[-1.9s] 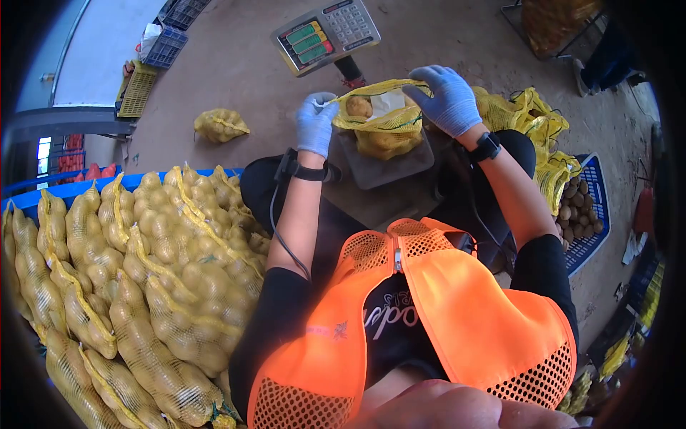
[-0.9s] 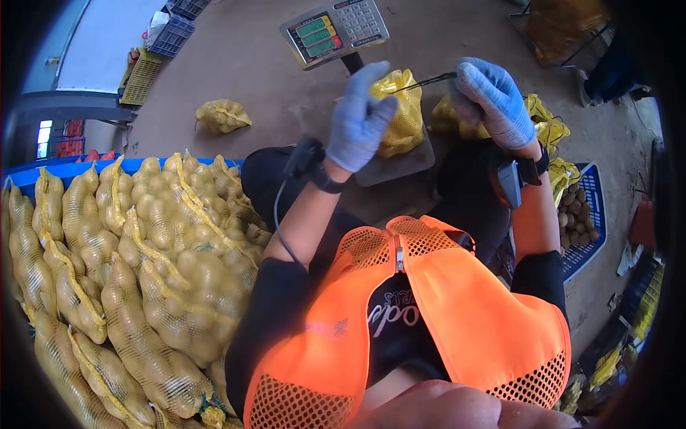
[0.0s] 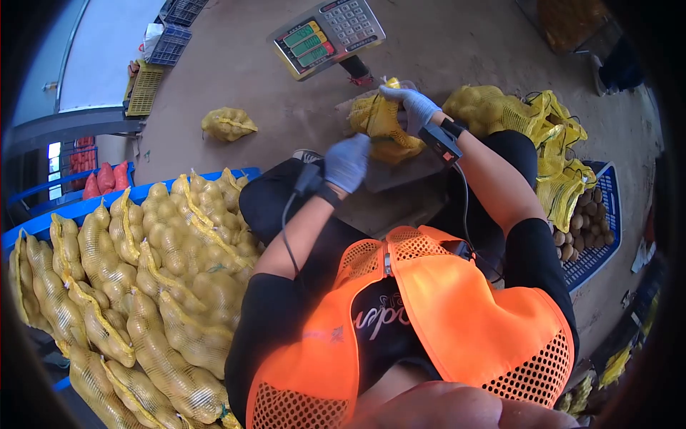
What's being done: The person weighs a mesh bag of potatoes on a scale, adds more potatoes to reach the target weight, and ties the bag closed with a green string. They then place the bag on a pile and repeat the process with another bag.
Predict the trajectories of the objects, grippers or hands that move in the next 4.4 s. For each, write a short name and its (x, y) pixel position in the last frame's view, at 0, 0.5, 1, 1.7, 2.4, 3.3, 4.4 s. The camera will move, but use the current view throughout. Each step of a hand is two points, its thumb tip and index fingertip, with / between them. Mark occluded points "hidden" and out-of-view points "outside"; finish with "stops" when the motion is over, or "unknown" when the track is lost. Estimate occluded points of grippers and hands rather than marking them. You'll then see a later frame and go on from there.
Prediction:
yellow mesh bag of potatoes: (386, 127) (382, 114) (394, 140) (384, 131) (381, 130) (381, 134) (382, 115)
left hand: (367, 145)/(365, 145) (448, 145)/(453, 134) (422, 103)/(413, 94) (357, 87)/(357, 108) (358, 74)/(365, 86) (389, 99)/(384, 96) (391, 107)/(404, 108)
right hand: (383, 93)/(385, 98) (375, 107)/(383, 96) (376, 120)/(375, 108) (393, 84)/(386, 97) (390, 119)/(392, 103) (395, 125)/(393, 112) (392, 104)/(397, 102)

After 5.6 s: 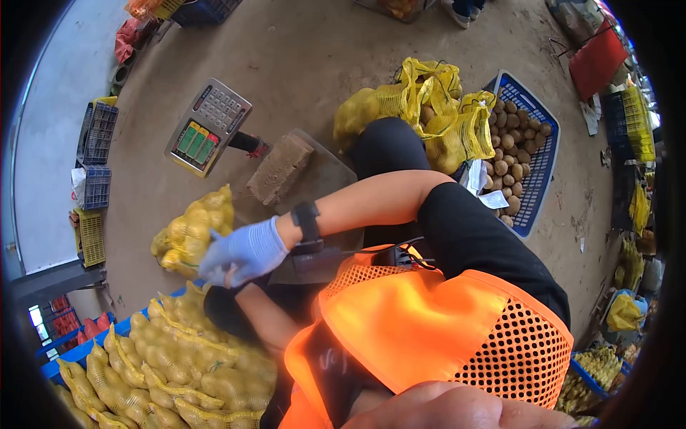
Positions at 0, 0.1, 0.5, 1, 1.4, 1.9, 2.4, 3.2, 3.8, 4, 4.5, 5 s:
yellow mesh bag of potatoes: (367, 112) (367, 112) (367, 115) (342, 107) (300, 157) (282, 199) (285, 194) (284, 196) (296, 190) (300, 184) (294, 185) (294, 183)
left hand: (197, 256)/(203, 238) (185, 258)/(193, 244) (240, 192)/(249, 189) (300, 166)/(304, 166) (292, 188)/(317, 179) (251, 200)/(269, 184) (254, 198)/(267, 180) (222, 224)/(219, 218) (290, 213)/(280, 223) (288, 174)/(285, 172) (303, 175)/(297, 164) (297, 167)/(294, 161)
right hand: (237, 278)/(211, 267) (238, 198)/(222, 175) (401, 83)/(412, 85) (342, 85)/(347, 89) (299, 117)/(292, 123) (258, 182)/(263, 189) (259, 171)/(264, 179) (317, 99)/(326, 99) (309, 134)/(303, 144) (302, 136)/(296, 144) (296, 137)/(293, 144) (295, 132)/(293, 139)

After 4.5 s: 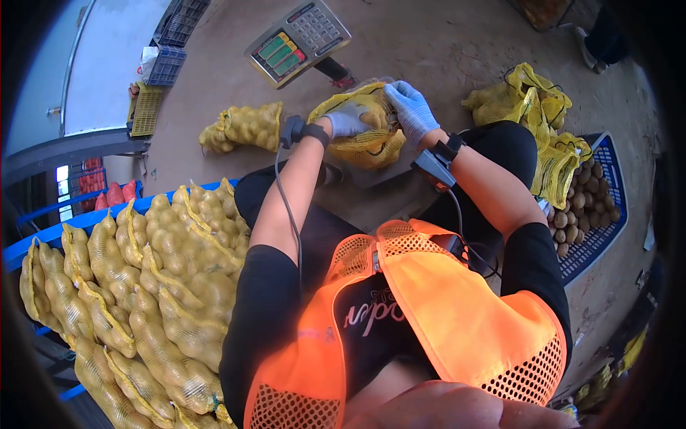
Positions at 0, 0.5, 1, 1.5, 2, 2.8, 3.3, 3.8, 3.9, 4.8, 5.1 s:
yellow mesh bag of potatoes: (364, 133) (366, 130) (363, 132) (366, 135) (380, 130) (358, 130) (361, 144) (356, 139) (354, 139) (378, 133) (377, 133)
large potato: hidden (372, 106) (356, 110) (353, 105) (350, 100) (565, 243) hidden hidden hidden hidden hidden
left hand: (378, 126)/(376, 112) (375, 116)/(375, 108) (359, 90)/(361, 90) (374, 108)/(373, 98) (345, 76)/(360, 85) (488, 171)/(483, 131) (321, 160)/(308, 161) (305, 135)/(295, 135) (303, 139)/(293, 136) (325, 147)/(319, 136) (323, 150)/(316, 138)
right hand: (386, 88)/(380, 93) (387, 82)/(382, 88) (382, 79)/(377, 86) (380, 78)/(375, 85) (380, 68)/(378, 74) (394, 117)/(409, 104) (385, 106)/(382, 102) (364, 80)/(368, 88) (360, 81)/(364, 89) (564, 211)/(558, 216) (534, 207)/(537, 212)

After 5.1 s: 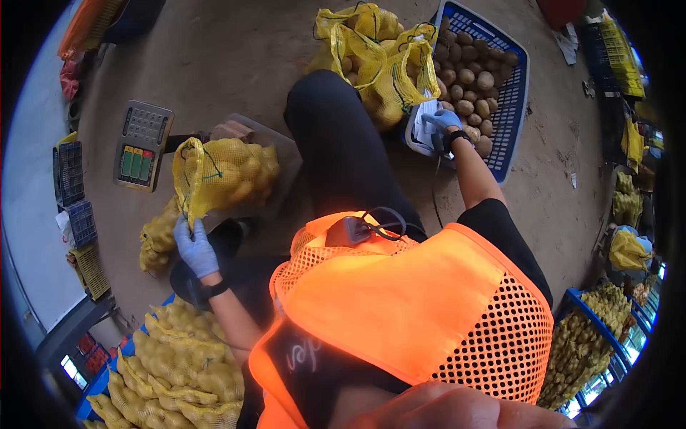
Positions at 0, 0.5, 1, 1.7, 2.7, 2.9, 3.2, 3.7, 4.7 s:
yellow mesh bag of potatoes: (227, 175) (229, 174) (229, 174) (204, 193) (206, 195) (200, 191) (196, 194) (194, 228) (210, 176)
white paper slip: (426, 120) (423, 119) (425, 120) (352, 39) hidden hidden hidden hidden hidden
left hand: (197, 221)/(188, 215) (203, 220)/(196, 216) (206, 220)/(200, 215) (200, 223)/(192, 221) (196, 226)/(181, 223) (207, 196)/(190, 194) (181, 199)/(185, 202) (88, 201)/(99, 201) (252, 163)/(257, 150)
right hand: (425, 117)/(435, 118) (426, 114)/(435, 108) (425, 117)/(425, 115) (369, 57)/(375, 44) (209, 185)/(191, 172) (198, 185)/(204, 174) (185, 185)/(177, 164) (195, 208)/(187, 189) (195, 187)/(188, 179)

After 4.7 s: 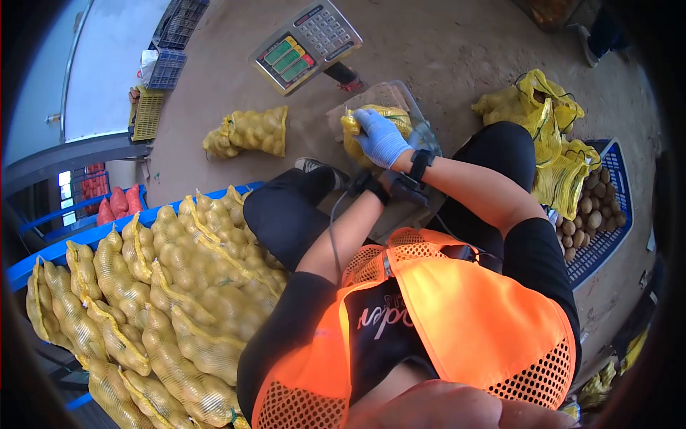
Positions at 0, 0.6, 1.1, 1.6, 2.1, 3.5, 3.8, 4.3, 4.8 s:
yellow mesh bag of potatoes: (375, 131) (382, 132) (376, 145) (374, 142) (381, 143) (397, 132) (394, 137) (385, 138) (336, 146)
left hand: (419, 150)/(428, 142) (369, 96)/(366, 97) (363, 115)/(359, 112) (361, 96)/(360, 99) (349, 122)/(348, 125) (372, 118)/(378, 116) (371, 119)/(379, 119) (355, 163)/(357, 178) (314, 184)/(342, 168)
right hand: (357, 131)/(355, 119) (364, 140)/(358, 130) (371, 88)/(349, 111) (366, 131)/(372, 113) (366, 95)/(365, 110) (373, 109)/(376, 110) (371, 110)/(373, 113) (360, 118)/(361, 113) (266, 220)/(259, 201)

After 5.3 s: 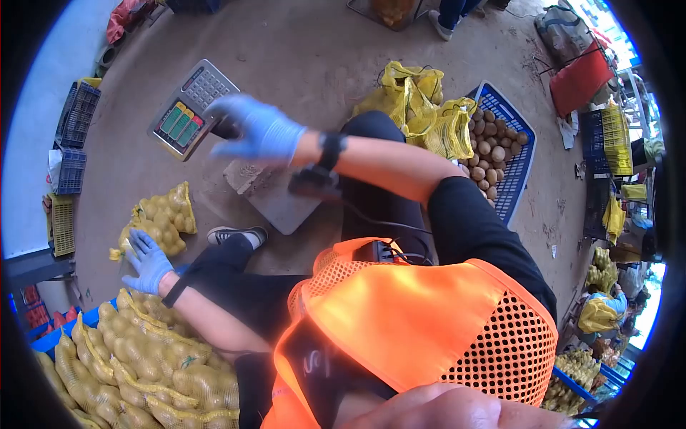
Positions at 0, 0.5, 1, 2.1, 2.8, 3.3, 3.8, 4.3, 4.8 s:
yellow mesh bag of potatoes: (152, 238) (154, 264) stops
yellow mesh bag of potatoes: (411, 91) (417, 91) (377, 45) (254, 178) (247, 178) (258, 163) (255, 158) (255, 158) (264, 149)
left hand: (123, 280)/(129, 251) (187, 205)/(202, 195) (227, 162)/(231, 156) (233, 190)/(227, 200) (209, 182)/(210, 188) (224, 175)/(223, 177) (225, 179)/(221, 174) (213, 160)/(200, 156) (243, 128)/(237, 125)
right hand: (218, 155)/(212, 113) (438, 86)/(443, 87) (410, 11)/(404, 12) (272, 112)/(269, 118) (266, 112)/(263, 119) (281, 113)/(284, 110) (268, 104)/(282, 104) (268, 90)/(285, 89) (285, 81)/(301, 82)

